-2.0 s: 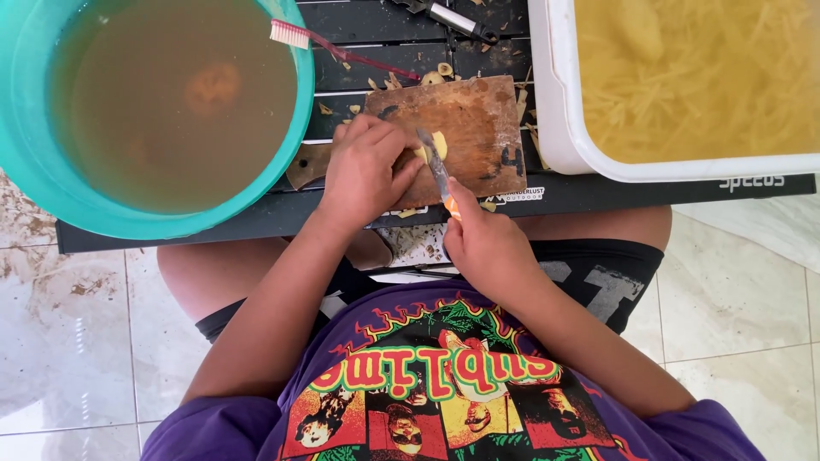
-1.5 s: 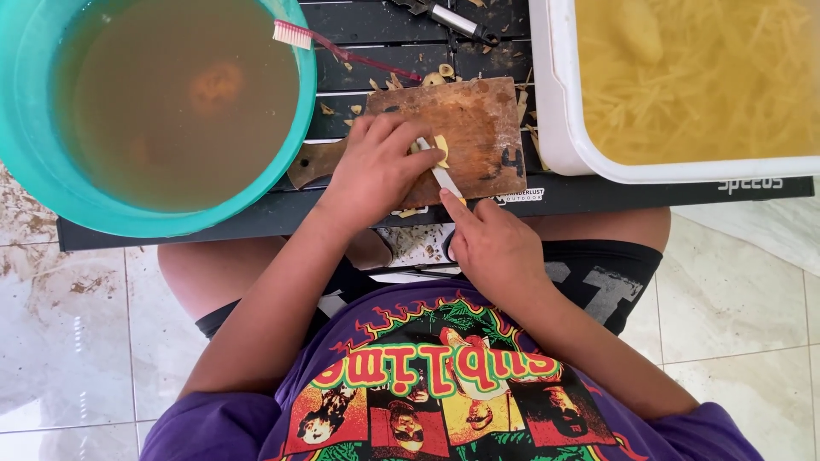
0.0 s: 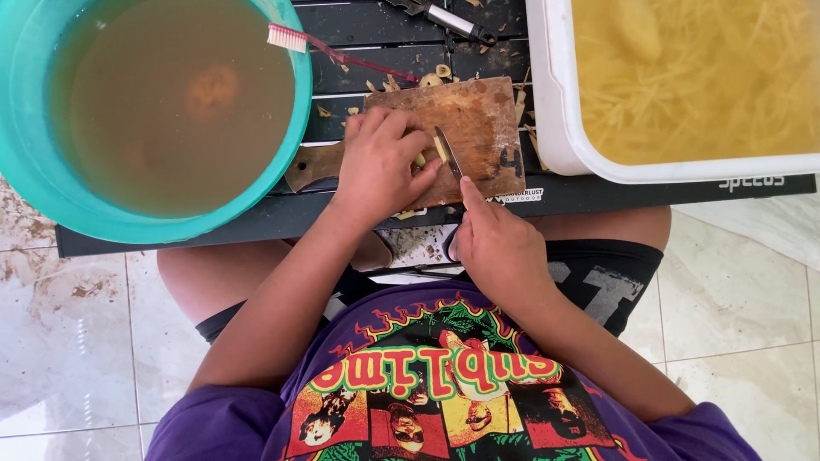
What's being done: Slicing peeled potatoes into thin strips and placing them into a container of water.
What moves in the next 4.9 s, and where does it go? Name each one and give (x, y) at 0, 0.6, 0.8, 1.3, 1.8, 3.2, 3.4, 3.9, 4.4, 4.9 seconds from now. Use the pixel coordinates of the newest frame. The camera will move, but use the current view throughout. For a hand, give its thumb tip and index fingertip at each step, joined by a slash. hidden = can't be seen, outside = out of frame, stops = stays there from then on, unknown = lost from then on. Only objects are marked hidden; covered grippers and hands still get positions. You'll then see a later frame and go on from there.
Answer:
paring knife with orange patterned handle: (457, 173) (464, 182) (466, 172) (454, 172) (444, 174) (457, 177) (462, 178) (441, 190) stops
small bunch of potato slices cut into strips: (430, 151) (427, 151) (424, 147) (432, 148) (428, 149) (443, 146) stops
left hand: (434, 163)/(426, 149) (433, 163)/(426, 140) (421, 159)/(420, 137) (417, 149)/(419, 134) (410, 152)/(428, 138) (423, 179)/(437, 141) (418, 166)/(419, 133) (412, 161)/(413, 165) stops
right hand: (468, 218)/(464, 180) (474, 216)/(471, 177) (475, 213)/(472, 173) (465, 214)/(458, 175) (453, 215)/(445, 178) (473, 216)/(458, 181) (473, 218)/(464, 177) (457, 228)/(445, 195) (459, 231)/(446, 198) (462, 233)/(448, 201)

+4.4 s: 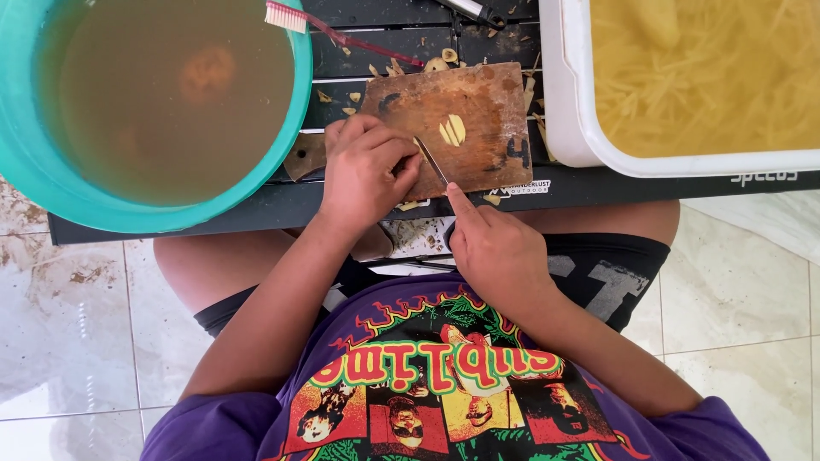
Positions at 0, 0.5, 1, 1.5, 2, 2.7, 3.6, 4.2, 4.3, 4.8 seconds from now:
paring knife with orange patterned handle: (446, 182) (449, 184) (444, 181) (450, 184) (457, 189) (519, 161) (488, 177) (498, 183) (499, 184) (674, 128)
small bunch of potato slices cut into strips: (452, 131) (452, 131) (452, 131) (452, 131) (452, 131) (452, 131) (439, 152) (446, 151) (447, 151) (627, 51)
left hand: (416, 149)/(417, 154) (416, 149)/(416, 152) (417, 147)/(417, 152) (415, 149)/(412, 155) (421, 165)/(442, 149) (412, 149)/(401, 160) (427, 151)/(420, 145) (430, 171)/(425, 151) (430, 174)/(430, 145) (427, 173)/(417, 118)
right hand: (463, 223)/(451, 189) (466, 225)/(452, 192) (458, 221)/(444, 189) (465, 224)/(453, 191) (474, 228)/(452, 195) (526, 183)/(539, 159) (505, 192)/(503, 165) (517, 199)/(514, 168) (519, 200)/(515, 168) (691, 161)/(701, 124)

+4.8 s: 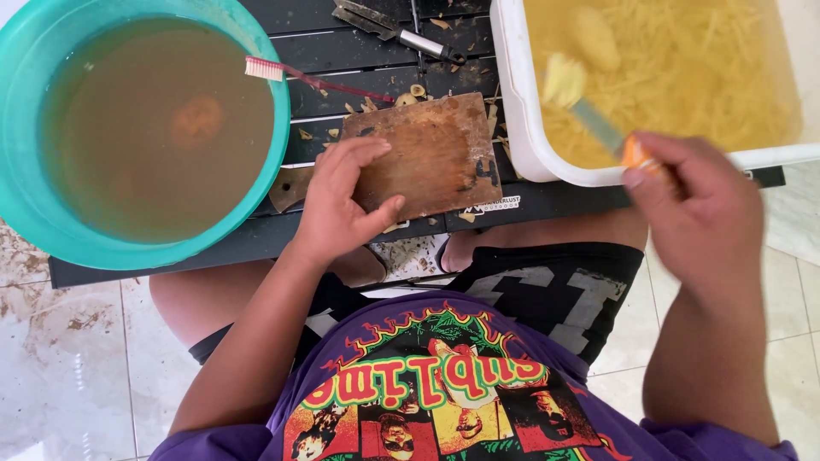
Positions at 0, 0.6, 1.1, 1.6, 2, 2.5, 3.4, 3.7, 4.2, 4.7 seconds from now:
paring knife with orange patterned handle: (618, 142) (672, 123) (445, 163) (465, 172) (490, 153) (482, 170) (450, 171) stops
whole peeled potato: (594, 38) (594, 38) (594, 38) (594, 38) (594, 38) (594, 38) (594, 38) (576, 35) outside outside
left hand: (400, 197)/(388, 149) (405, 178)/(398, 140) (395, 125)/(395, 97) (385, 137)/(384, 108) (336, 178)/(329, 148) (384, 192)/(386, 163) (458, 200)/(450, 149) (481, 170)/(480, 137) (668, 30)/outside (566, 80)/(575, 60)
right hand: (633, 170)/(637, 138) (683, 161)/(697, 122) (463, 177)/(469, 164) (475, 192)/(476, 175) (484, 184)/(497, 184) (489, 198)/(496, 187) (625, 24)/outside (586, 64)/(586, 10) (648, 35)/outside outside

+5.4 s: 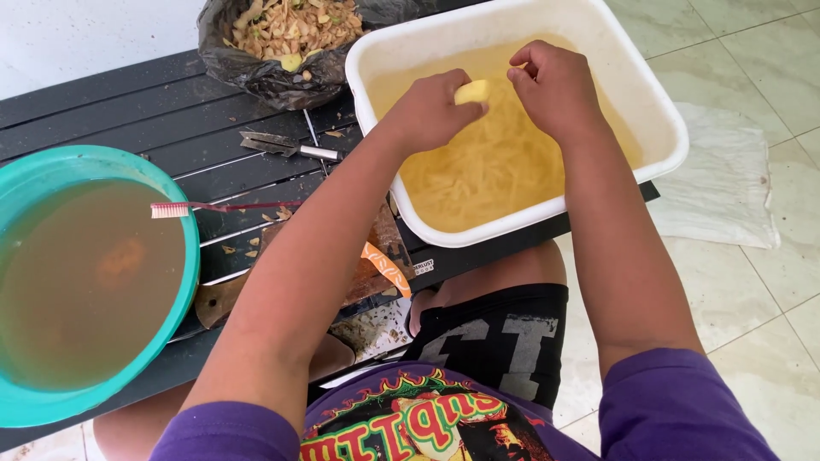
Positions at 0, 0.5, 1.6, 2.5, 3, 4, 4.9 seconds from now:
whole peeled potato: (471, 93) (452, 63) (417, 46) (383, 32) (436, 55) (440, 59) (429, 59)
handful of thin potato strips: hidden hidden (479, 120) (420, 165) (523, 97) (503, 106) (519, 89)
left hand: (483, 99)/(468, 100) (472, 72)/(451, 80) (420, 22)/(422, 23) (385, 7)/(392, 6) (452, 63)/(440, 56) (457, 71)/(440, 65) (432, 38)/(441, 41)
right hand: (516, 72)/(512, 80) (478, 145)/(500, 107) (489, 113)/(498, 72) (436, 177)/(424, 161) (525, 119)/(509, 106) (492, 122)/(491, 88) (521, 93)/(514, 74)

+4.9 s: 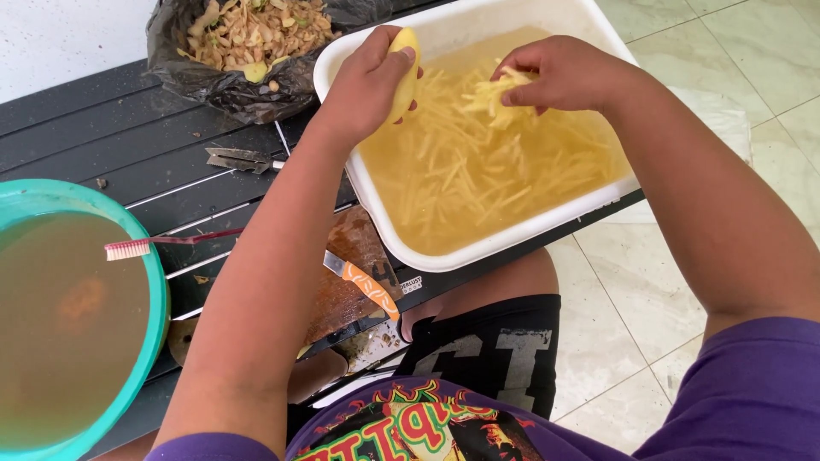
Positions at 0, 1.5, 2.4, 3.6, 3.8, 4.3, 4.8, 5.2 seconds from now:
handful of thin potato strips: (502, 97) (501, 136) (461, 136) (418, 198) (451, 136) (542, 70) (537, 73) (502, 116)
right hand: (505, 102)/(496, 80) (518, 158)/(502, 108) (470, 166)/(456, 143) (443, 201)/(417, 185) (466, 164)/(459, 152) (529, 103)/(530, 84) (518, 90)/(530, 90) (504, 111)/(497, 83)

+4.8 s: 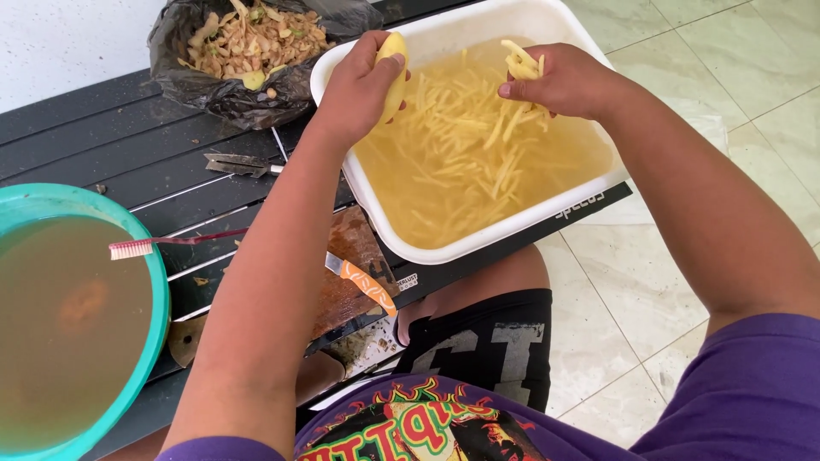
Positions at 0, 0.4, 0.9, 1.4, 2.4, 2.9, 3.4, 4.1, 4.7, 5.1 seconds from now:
paring knife with orange patterned handle: (343, 268) (343, 268) (343, 268) (343, 268) (338, 268) (361, 260) (358, 278) (353, 307) (354, 274) (359, 271)
whole peeled potato: (392, 76) (392, 75) (392, 75) (372, 77) (240, 295) (253, 293) (260, 291) (264, 293) (294, 302) (275, 288)
handful of thin potato strips: (520, 77) (489, 117) (472, 135) stops
left hand: (394, 56)/(403, 53) (395, 55)/(402, 52) (396, 56)/(405, 48) (355, 45)/(382, 37) (229, 287)/(236, 248) (257, 296)/(249, 252) (292, 294)/(259, 262) (290, 294)/(251, 276) (317, 302)/(281, 284) (284, 300)/(255, 242)
right hand: (503, 92)/(515, 93) (490, 113)/(483, 88) (509, 76)/(508, 76) (511, 134)/(499, 109) (340, 304)/(339, 286) (370, 290)/(364, 269) (348, 305)/(356, 291) (338, 333)/(344, 319) (335, 305)/(346, 291) (341, 298)/(353, 285)

